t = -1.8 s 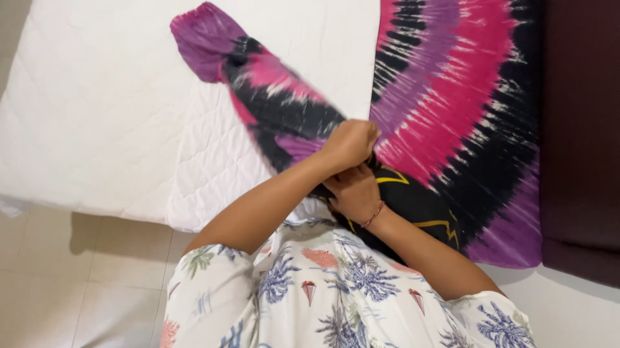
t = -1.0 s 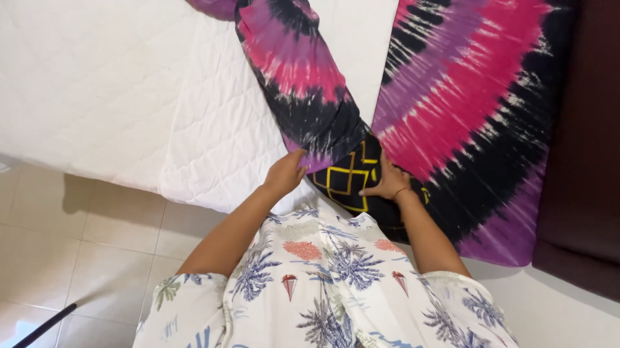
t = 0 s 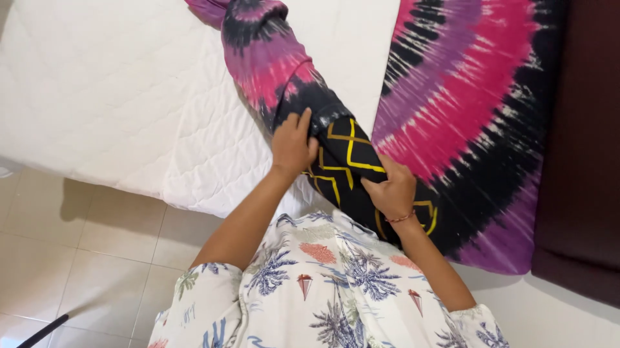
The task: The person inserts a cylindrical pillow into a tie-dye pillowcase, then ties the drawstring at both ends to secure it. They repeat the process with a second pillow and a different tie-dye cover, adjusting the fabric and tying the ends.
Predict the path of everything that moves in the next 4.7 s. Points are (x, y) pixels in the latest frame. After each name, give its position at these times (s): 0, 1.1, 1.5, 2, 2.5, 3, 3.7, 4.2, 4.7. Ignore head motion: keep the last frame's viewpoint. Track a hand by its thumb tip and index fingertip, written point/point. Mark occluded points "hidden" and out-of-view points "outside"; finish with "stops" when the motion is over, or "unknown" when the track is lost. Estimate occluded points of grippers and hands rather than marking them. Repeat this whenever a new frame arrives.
pink, purple and black tie-dye bolster cover: (271, 68) (255, 91) (269, 91) (281, 83) (297, 54) (296, 67) (272, 38) (258, 44) (275, 65)
black bolster pillow with yellow pattern: (351, 169) (382, 197) (370, 193) (369, 182) (377, 185) (344, 165) (337, 149) (351, 155) (358, 164)
left hand: (313, 135)/(308, 109) (351, 150)/(350, 143) (384, 153)/(386, 146) (325, 147)/(318, 141) (410, 133)/(402, 134) (310, 181)/(310, 172) (293, 106)/(279, 81) (301, 130)/(304, 111) (311, 167)/(304, 166)
right hand: (363, 178)/(375, 154) (331, 217)/(321, 201) (358, 199)/(358, 183) (384, 174)/(394, 156) (410, 143)/(410, 131) (330, 182)/(370, 155) (352, 148)/(353, 120) (367, 140)/(368, 118) (372, 138)/(374, 119)

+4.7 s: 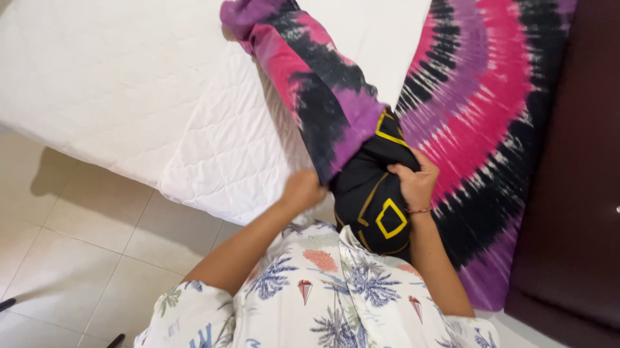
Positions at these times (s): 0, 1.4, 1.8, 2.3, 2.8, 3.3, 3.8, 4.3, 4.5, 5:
pink, purple and black tie-dye bolster cover: (308, 82) (342, 85) (327, 88) (342, 93) (334, 82) (335, 74) (332, 99) (326, 106) (336, 101) (351, 98)
black bolster pillow with yellow pattern: (376, 189) (353, 198) (327, 198) (346, 212) (345, 197) (347, 187) (339, 215) (337, 225) (348, 211) (366, 203)
left hand: (326, 184)/(318, 183) (297, 190)/(289, 165) (320, 171)/(314, 144) (343, 189)/(340, 185) (338, 159)/(350, 143) (360, 136)/(371, 118) (367, 195)/(367, 194) (380, 202)/(380, 201) (387, 178)/(391, 166) (341, 161)/(343, 155)
right hand: (393, 166)/(397, 148) (362, 195)/(386, 176) (334, 211)/(360, 201) (356, 208)/(360, 201) (348, 206)/(355, 194) (342, 208)/(352, 200) (332, 217)/(342, 197) (326, 217)/(338, 204) (350, 213)/(361, 199) (385, 211)/(394, 199)

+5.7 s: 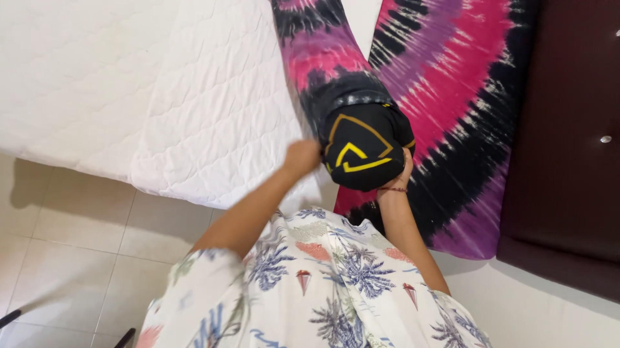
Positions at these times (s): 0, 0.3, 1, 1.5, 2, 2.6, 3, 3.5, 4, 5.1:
pink, purple and black tie-dye bolster cover: (322, 48) (330, 55) (339, 68) (337, 68) (346, 67) (290, 71) (295, 74) (289, 83) (261, 74) (279, 130)
black bolster pillow with yellow pattern: (366, 147) (350, 164) (330, 177) (331, 182) (326, 183) (294, 190) (289, 192) (299, 198) (325, 189) (415, 185)
left hand: (318, 150)/(312, 150) (329, 120)/(327, 119) (290, 149)/(291, 146) (339, 134)/(345, 113) (353, 147)/(363, 129) (262, 168)/(262, 154) (277, 160)/(263, 135) (263, 189)/(262, 185) (291, 194)/(285, 188) (172, 113)/(176, 120)
right hand: (402, 147)/(390, 140) (398, 150)/(404, 147) (352, 185)/(362, 160) (350, 190)/(358, 163) (342, 170)/(343, 151) (302, 165)/(305, 151) (287, 166)/(289, 161) (306, 164)/(321, 161) (325, 133)/(329, 121) (375, 187)/(380, 192)

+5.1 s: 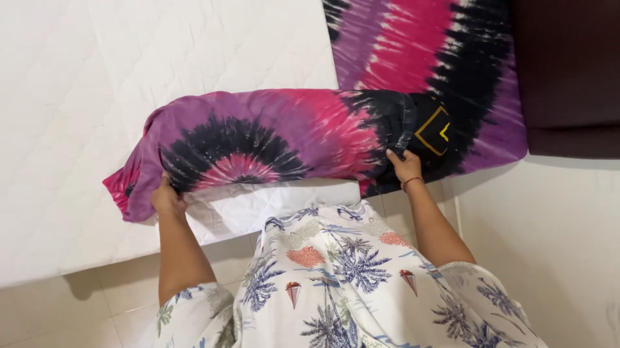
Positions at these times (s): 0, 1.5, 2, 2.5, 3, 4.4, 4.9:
pink, purple and black tie-dye bolster cover: (271, 137) (287, 155) (293, 165) (280, 142) (308, 132) (292, 172) (298, 172)
black bolster pillow with yellow pattern: (431, 130) (449, 139) (455, 115) (437, 96) (449, 91) hidden hidden
left hand: (164, 171)/(170, 174) (202, 173)/(175, 177) (141, 159)/(131, 175) (121, 169)/(96, 176) (176, 161)/(134, 165) (133, 164)/(129, 165) (161, 174)/(130, 187)
right hand: (390, 148)/(396, 148) (412, 146)/(413, 143) (450, 131)/(447, 129) (416, 104)/(420, 108) (450, 100)/(452, 102) (424, 121)/(428, 125) (440, 128)/(443, 130)

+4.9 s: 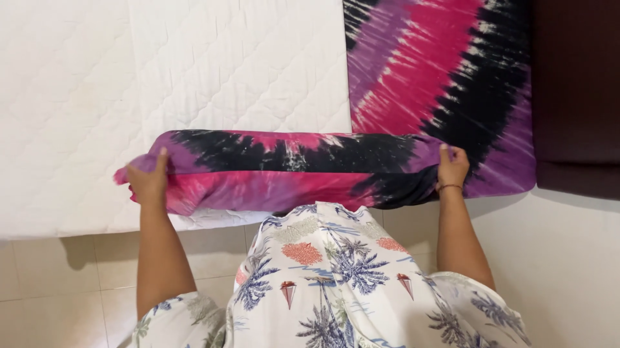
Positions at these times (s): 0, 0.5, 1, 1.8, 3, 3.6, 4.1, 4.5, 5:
pink, purple and black tie-dye bolster cover: (295, 169) (295, 167) (265, 137) (292, 143) (290, 133) (286, 121) (282, 109) (275, 149) (302, 166)
black bolster pillow with yellow pattern: hidden (450, 157) (420, 142) (446, 135) hidden hidden hidden (450, 162) hidden
left hand: (164, 153)/(133, 161) (162, 166)/(152, 169) (124, 144)/(96, 144) (184, 156)/(147, 170) (132, 145)/(109, 145) (182, 133)/(198, 150) (216, 129)/(218, 137) (194, 119)/(203, 127) (150, 143)/(127, 146)
right hand: (444, 146)/(448, 149) (428, 181)/(428, 176) (380, 135)/(387, 135) (432, 140)/(433, 143) (449, 126)/(451, 130) (432, 143)/(431, 143) (422, 157)/(422, 154) (458, 105)/(456, 107) (456, 144)/(459, 151)

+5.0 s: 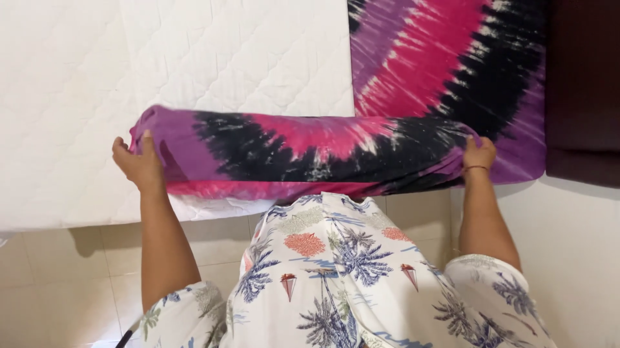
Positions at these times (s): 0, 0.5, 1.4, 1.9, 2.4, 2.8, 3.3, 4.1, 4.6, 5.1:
pink, purple and black tie-dye bolster cover: (305, 155) (302, 152) (256, 106) (274, 110) (265, 105) (264, 95) (246, 139) (242, 136) (249, 112) (233, 129)
left hand: (148, 132)/(124, 135) (173, 170)/(191, 172) (138, 137)/(146, 143) (174, 135)/(179, 145) (210, 124)/(226, 132) (188, 112)/(191, 123) (173, 109)/(170, 106) (193, 158)/(208, 154) (157, 89)/(163, 107) (241, 120)/(212, 101)
right hand: (466, 130)/(469, 137) (449, 164)/(445, 163) (418, 127)/(419, 131) (464, 115)/(462, 120) (399, 166)/(402, 159) (432, 138)/(431, 134) (402, 138)/(403, 145) (392, 179)/(391, 177) (448, 135)/(449, 134) (394, 159)/(392, 156)

